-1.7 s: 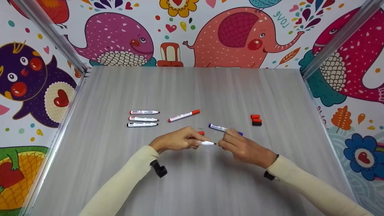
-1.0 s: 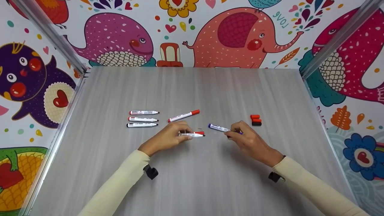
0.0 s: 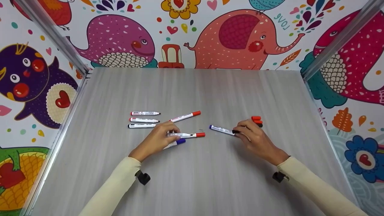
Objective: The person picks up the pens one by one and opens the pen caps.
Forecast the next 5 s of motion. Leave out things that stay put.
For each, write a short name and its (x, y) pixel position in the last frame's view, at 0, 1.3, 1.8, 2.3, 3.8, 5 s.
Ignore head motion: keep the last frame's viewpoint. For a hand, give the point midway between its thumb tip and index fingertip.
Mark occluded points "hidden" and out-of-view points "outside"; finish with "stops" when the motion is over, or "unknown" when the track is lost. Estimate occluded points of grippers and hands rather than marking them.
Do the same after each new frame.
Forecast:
white marker with black tip: (179, 135) (164, 133) (159, 132) (157, 132) (154, 130) (152, 130)
black marker cap: (236, 131) (243, 132) (246, 133) (249, 132) (255, 130) (256, 128)
left hand: (180, 139) (166, 138) (161, 136) (160, 135) (157, 133) (153, 133)
right hand: (234, 136) (242, 136) (244, 137) (247, 136) (254, 134) (255, 132)

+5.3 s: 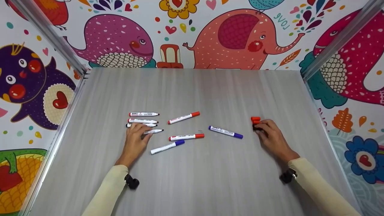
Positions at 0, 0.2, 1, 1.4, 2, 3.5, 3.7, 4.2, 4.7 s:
left hand: (152, 135) (152, 135) (152, 133) (156, 134) (162, 139) (177, 142) (179, 141) (184, 141) (188, 140)
right hand: (256, 132) (256, 132) (255, 132) (252, 133) (246, 134) (220, 140) (217, 140) (210, 140) (203, 138)

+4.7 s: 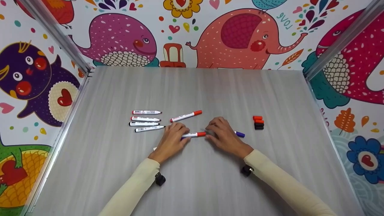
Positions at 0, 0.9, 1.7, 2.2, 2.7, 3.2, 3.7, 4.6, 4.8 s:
white marker with red tip: (189, 135) (191, 134) (203, 130) (208, 134) (208, 138) (206, 139) (206, 139) (208, 142) (208, 142)
red marker cap: (202, 134) (201, 134) (214, 131) (218, 137) (219, 137) (218, 138) (218, 139) hidden hidden
left hand: (190, 138) (193, 137) (201, 134) (206, 138) (208, 142) (205, 144) (211, 145) stops
right hand: (205, 137) (200, 138) (212, 135) (215, 142) (216, 143) (215, 143) (215, 145) (216, 148) (216, 148)

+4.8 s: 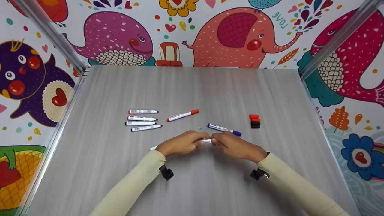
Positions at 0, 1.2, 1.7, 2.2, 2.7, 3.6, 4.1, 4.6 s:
white marker with red tip: (205, 141) (188, 135) (182, 133) (173, 128) (169, 126) (162, 122) (157, 118) (151, 110)
red marker cap: hidden (228, 128) (232, 128) (234, 124) (238, 123) (246, 120) (248, 117) (250, 114)
left hand: (208, 146) (190, 141) (183, 139) (175, 133) (171, 131) (164, 126) (160, 122) (153, 115)
right hand: (212, 147) (225, 135) (228, 134) (232, 131) (236, 129) (244, 125) (247, 122) (248, 119)

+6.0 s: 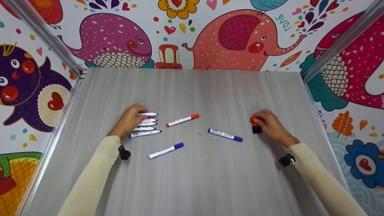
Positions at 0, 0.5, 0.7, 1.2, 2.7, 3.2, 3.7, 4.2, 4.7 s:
left hand: (147, 118) (146, 118) (146, 118) (145, 118) (162, 120) (171, 126) (182, 128) (192, 132) (203, 132)
right hand: (253, 122) (253, 121) (253, 121) (253, 122) (246, 128) (245, 131) (242, 133) (241, 136) (238, 139)

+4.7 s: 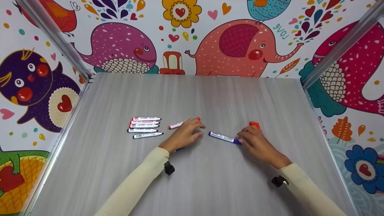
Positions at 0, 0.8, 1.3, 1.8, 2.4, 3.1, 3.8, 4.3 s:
white marker with blue cap: (225, 138) (226, 138) (225, 138) (220, 140) (216, 141) (213, 145) (213, 148) (214, 151)
left hand: (204, 134) (217, 139) (220, 140) (215, 143) (212, 144) (211, 148) (212, 154) (213, 156)
right hand: (238, 142) (235, 145) (234, 143) (229, 145) (224, 146) (221, 150) (217, 155) (219, 158)

